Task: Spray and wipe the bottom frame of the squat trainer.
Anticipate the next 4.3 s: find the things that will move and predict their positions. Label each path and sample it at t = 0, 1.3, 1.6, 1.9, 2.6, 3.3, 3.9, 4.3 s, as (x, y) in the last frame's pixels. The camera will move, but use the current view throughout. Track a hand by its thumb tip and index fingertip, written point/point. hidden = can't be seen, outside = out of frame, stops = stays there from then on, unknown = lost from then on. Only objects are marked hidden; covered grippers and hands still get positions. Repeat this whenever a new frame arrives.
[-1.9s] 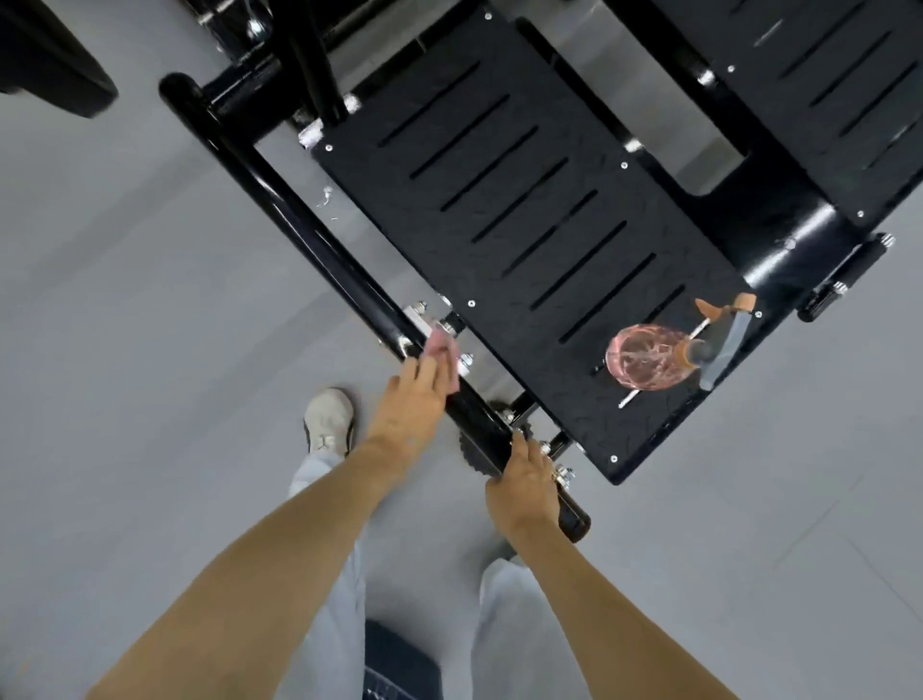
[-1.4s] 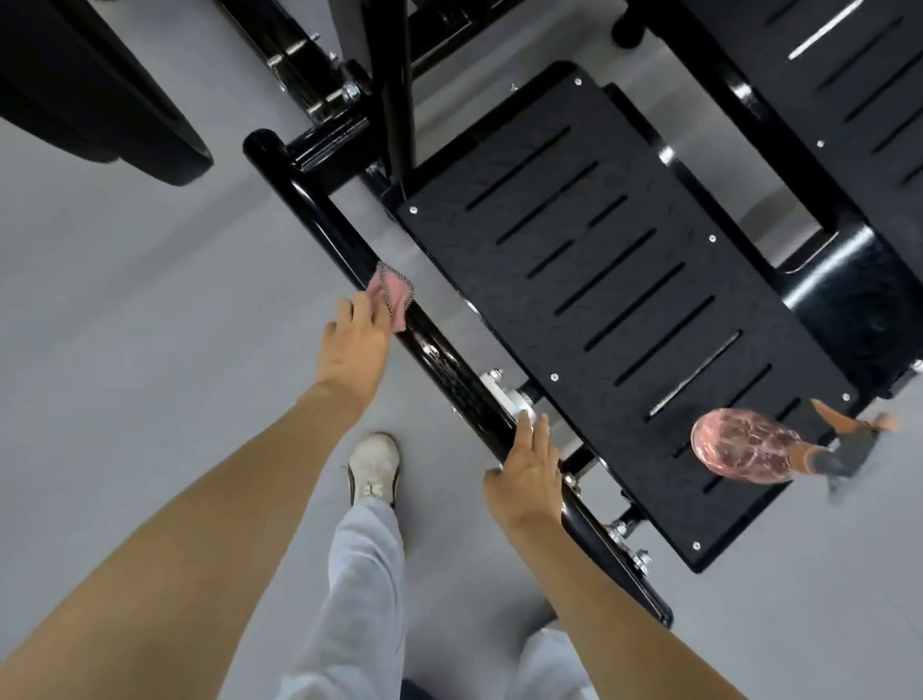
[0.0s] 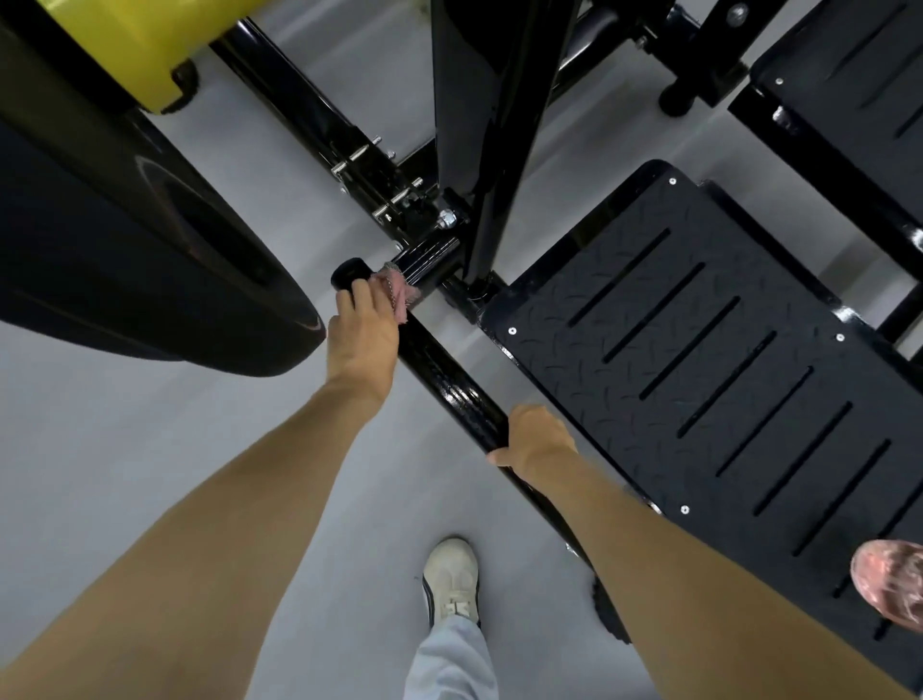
pink cloth with dark trim: (394, 290) (439, 244) (431, 255) (393, 296) (499, 411) (530, 435) (409, 284) (403, 246)
left hand: (371, 333)/(365, 271) (449, 283)/(467, 280) (443, 303)/(448, 292) (428, 327)/(435, 317) (561, 443)/(554, 440) (516, 467)/(554, 449) (377, 293)/(352, 258) (380, 229)/(394, 237)
right hand: (492, 454)/(516, 426) (492, 469)/(516, 433) (496, 467)/(516, 431) (497, 467)/(516, 428) (580, 559)/(608, 565) (557, 516)/(584, 477) (510, 460)/(523, 434) (508, 469)/(521, 438)

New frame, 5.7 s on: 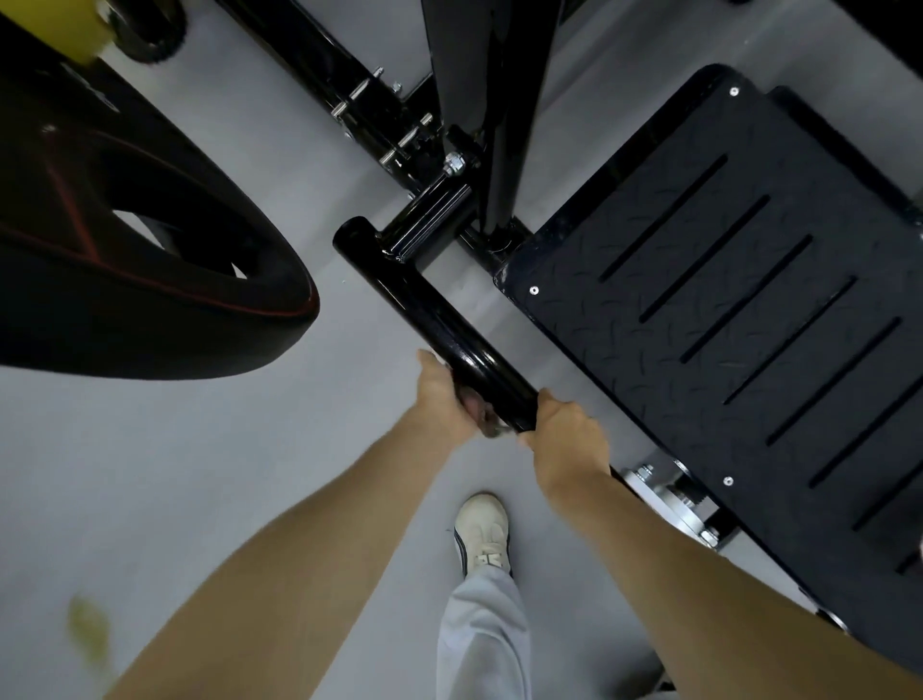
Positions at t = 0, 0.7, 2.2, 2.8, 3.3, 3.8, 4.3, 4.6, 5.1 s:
pink cloth with dark trim: (483, 413) (596, 521) (776, 617) (818, 640) (751, 634) (699, 519) (828, 673) outside (803, 665)
left hand: (423, 346)/(482, 358) (537, 454)/(594, 455) (746, 680)/(791, 633) (804, 656)/(821, 639) (823, 659)/(796, 637) (618, 568)/(680, 516) outside outside outside
right hand: (533, 436)/(545, 406) (640, 584)/(655, 499) (782, 672)/(828, 621) outside outside outside outside outside outside

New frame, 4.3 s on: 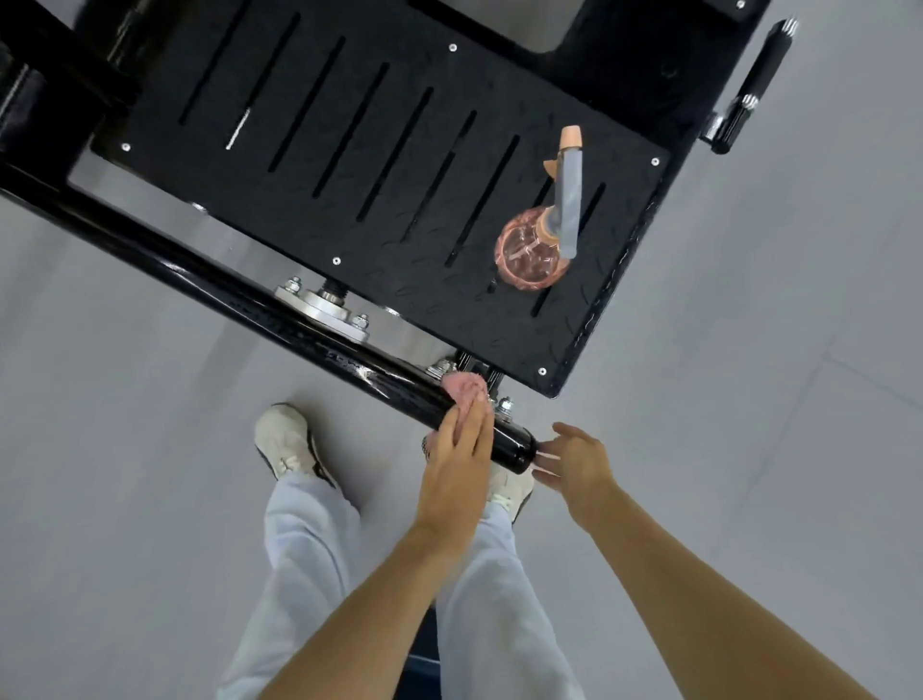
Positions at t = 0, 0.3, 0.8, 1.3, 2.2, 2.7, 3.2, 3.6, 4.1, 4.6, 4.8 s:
pink cloth with dark trim: (463, 393) (498, 412) (506, 418) (535, 443) (334, 393) (434, 439) (306, 369) (411, 346) (541, 403) (616, 383) (631, 359)
pink spray bottle: (537, 242) (537, 242) (537, 242) (537, 242) (537, 242) (537, 242) (537, 242) (537, 242) (537, 242) (550, 246) (557, 234)
left hand: (465, 471)/(480, 410) (508, 453)/(535, 427) (542, 454)/(538, 443) (507, 486)/(508, 469) (281, 382)/(289, 380) (412, 421)/(424, 411) (274, 357)/(267, 336) (404, 332)/(413, 327) (556, 350)/(563, 352) (593, 200)/(538, 217) (569, 203)/(564, 215)
right hand: (556, 452)/(549, 430) (568, 428)/(547, 434) (591, 420)/(567, 439) (589, 456)/(559, 454) (520, 435)/(540, 429) (518, 440)/(535, 434) (521, 436)/(543, 432) (512, 416)/(546, 416) (566, 340)/(522, 363) (609, 364)/(599, 344) (638, 309)/(631, 311)

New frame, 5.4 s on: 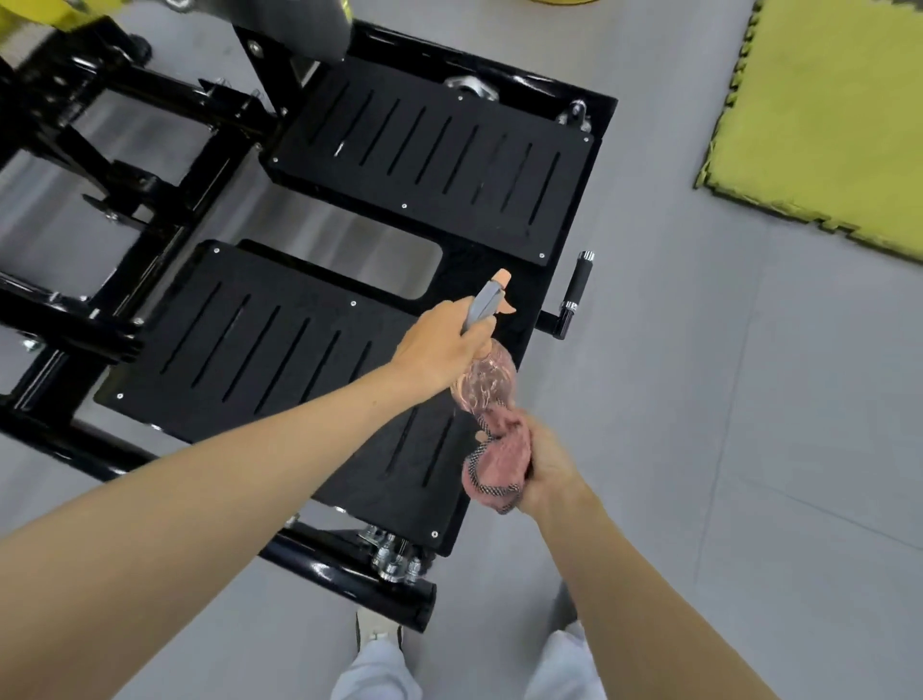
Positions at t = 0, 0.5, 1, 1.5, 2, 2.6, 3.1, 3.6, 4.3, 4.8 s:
pink cloth with dark trim: (498, 465) (753, 440) (703, 314) (668, 267) (747, 293) (678, 342) (638, 331) (660, 305) (660, 316) (634, 330)
pink spray bottle: (485, 368) (760, 347) (712, 228) (651, 188) (732, 246) (694, 353) (680, 354) (715, 330) (728, 348) (685, 399)
left hand: (493, 317)/(491, 333) (749, 292)/(746, 313) (756, 210)/(720, 142) (645, 173)/(630, 140) (699, 239)/(679, 219) (649, 332)/(631, 325) (613, 322)/(603, 314) (637, 294)/(624, 291) (621, 315)/(618, 314) (586, 385)/(576, 381)
right hand: (492, 410)/(480, 415) (762, 362)/(716, 384) (694, 254)/(665, 274) (635, 222)/(619, 254) (698, 283)/(710, 299) (653, 353)/(663, 353) (616, 344)/(627, 345) (640, 319)/(648, 325) (640, 335)/(653, 337) (598, 326)/(618, 337)

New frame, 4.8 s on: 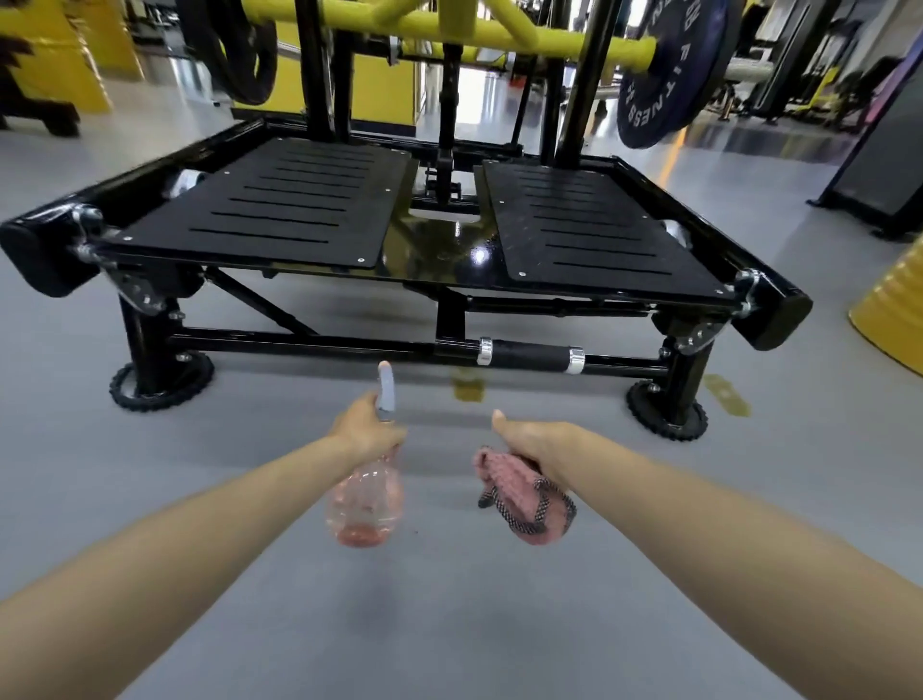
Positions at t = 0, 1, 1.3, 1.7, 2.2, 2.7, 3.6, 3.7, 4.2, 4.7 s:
pink cloth with dark trim: (525, 497) (494, 484) (495, 476) (483, 465) (460, 445) (472, 456) (479, 444) (475, 452) (490, 458) (463, 466)
pink spray bottle: (368, 488) (328, 462) (327, 491) stops
left hand: (392, 438)/(391, 419) (337, 509)/(341, 498) (474, 426)/(473, 461) (454, 439)/(476, 437) (458, 403)/(463, 417) (475, 400)/(489, 407) (442, 425)/(442, 396) (437, 424)/(430, 377) (450, 399)/(434, 424) (458, 425)/(452, 390)
right hand: (489, 410)/(494, 462) (462, 459)/(468, 457) (468, 434)/(472, 449) (516, 448)/(502, 438) (481, 408)/(479, 405) (495, 433)/(483, 409) (498, 420)/(498, 404) (495, 424)/(498, 392) (490, 424)/(492, 402) (505, 430)/(515, 433)

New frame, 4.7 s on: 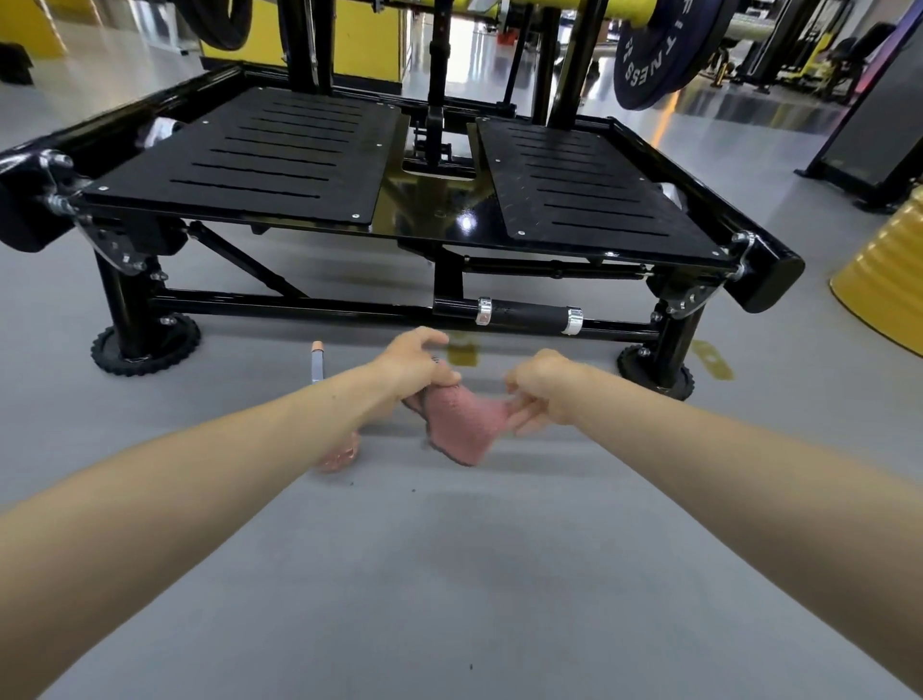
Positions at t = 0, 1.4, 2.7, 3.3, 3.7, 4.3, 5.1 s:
pink cloth with dark trim: (463, 423) (471, 413) (445, 412) (466, 401) (479, 368) (440, 363) (447, 390)
left hand: (459, 383)/(451, 349) (435, 376)/(406, 389) (483, 317)/(483, 343) (448, 308)/(453, 321) (455, 311)/(462, 357) (433, 301)/(445, 302) (412, 377)/(422, 363)
right hand: (505, 388)/(514, 391) (499, 392)/(528, 387) (479, 338)/(470, 346) (487, 334)/(484, 331) (513, 307)/(482, 307) (490, 301)/(481, 324) (479, 384)/(476, 351)

